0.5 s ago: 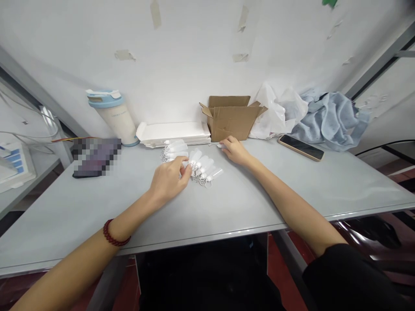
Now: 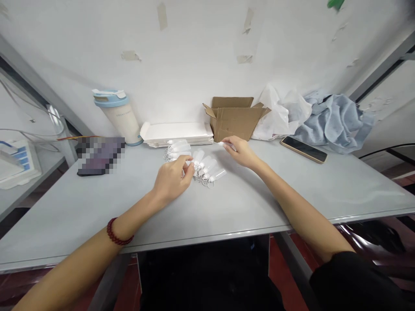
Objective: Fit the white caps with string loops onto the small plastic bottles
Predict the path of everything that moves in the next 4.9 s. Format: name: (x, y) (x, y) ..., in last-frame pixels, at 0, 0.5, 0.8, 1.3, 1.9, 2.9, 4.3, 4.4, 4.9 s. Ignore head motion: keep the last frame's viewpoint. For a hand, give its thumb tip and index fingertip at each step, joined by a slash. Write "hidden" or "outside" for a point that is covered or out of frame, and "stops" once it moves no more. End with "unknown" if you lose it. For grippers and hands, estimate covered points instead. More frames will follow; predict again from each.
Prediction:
small clear plastic bottle: (224, 144) (213, 157) (211, 160) (210, 165) (209, 167) (211, 169) (208, 172) (206, 168) (193, 168)
white cap with string loop: (189, 162) (193, 162) (197, 164) (201, 168) (202, 170) (205, 172) (204, 174) (202, 171) hidden
left hand: (192, 165)/(193, 161) (198, 163)/(197, 161) (199, 164)/(200, 168) (202, 169)/(204, 171) (200, 171)/(203, 175) (205, 176)/(207, 173) (202, 176)/(204, 182) (200, 172)/(202, 176) (186, 163)/(185, 169)
right hand: (224, 145)/(221, 144) (217, 150)/(216, 158) (214, 154)/(215, 162) (213, 157)/(213, 164) (211, 161)/(211, 167) (211, 163)/(213, 168) (209, 166)/(211, 171) (209, 160)/(209, 161) (217, 150)/(217, 144)

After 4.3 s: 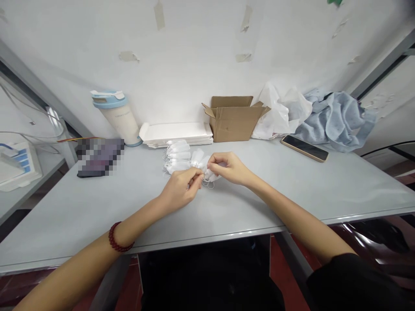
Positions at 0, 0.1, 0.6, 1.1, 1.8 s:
small clear plastic bottle: (207, 172) (205, 169) (192, 169) (181, 169) (170, 182)
white cap with string loop: (204, 175) (201, 171) hidden hidden (166, 174)
left hand: (201, 177)/(203, 183) (200, 172)/(202, 176) (185, 163)/(185, 169) (178, 155)/(173, 167) (169, 136)/(169, 139)
right hand: (209, 166)/(211, 171) (208, 160)/(208, 162) (217, 150)/(217, 144) (216, 151)/(215, 149) (218, 150)/(216, 152)

